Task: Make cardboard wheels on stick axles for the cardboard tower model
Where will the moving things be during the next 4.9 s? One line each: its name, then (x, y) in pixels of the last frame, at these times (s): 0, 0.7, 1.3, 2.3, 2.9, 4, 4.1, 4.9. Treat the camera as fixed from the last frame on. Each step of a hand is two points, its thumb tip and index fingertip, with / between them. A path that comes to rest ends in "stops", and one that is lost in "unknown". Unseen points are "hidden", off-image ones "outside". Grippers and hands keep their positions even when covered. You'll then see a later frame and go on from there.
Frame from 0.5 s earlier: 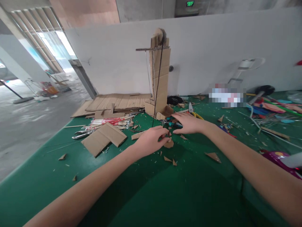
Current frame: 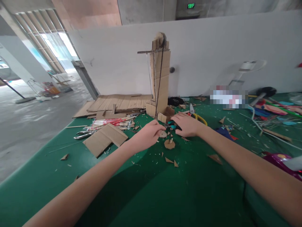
teal-handled pliers: (173, 125) (185, 123) (180, 129) (185, 121) (190, 119) (223, 98) (211, 111) (198, 122)
left hand: (160, 130)/(166, 131) (156, 127)/(164, 126) (173, 139)/(172, 140) (172, 137)/(169, 145) stops
right hand: (175, 130)/(170, 121) (180, 128)/(184, 128) (184, 135)/(188, 133) (187, 132)/(190, 130) (189, 124)/(198, 124) (211, 112)/(219, 111) (205, 118)/(214, 117) (191, 133)/(194, 131)

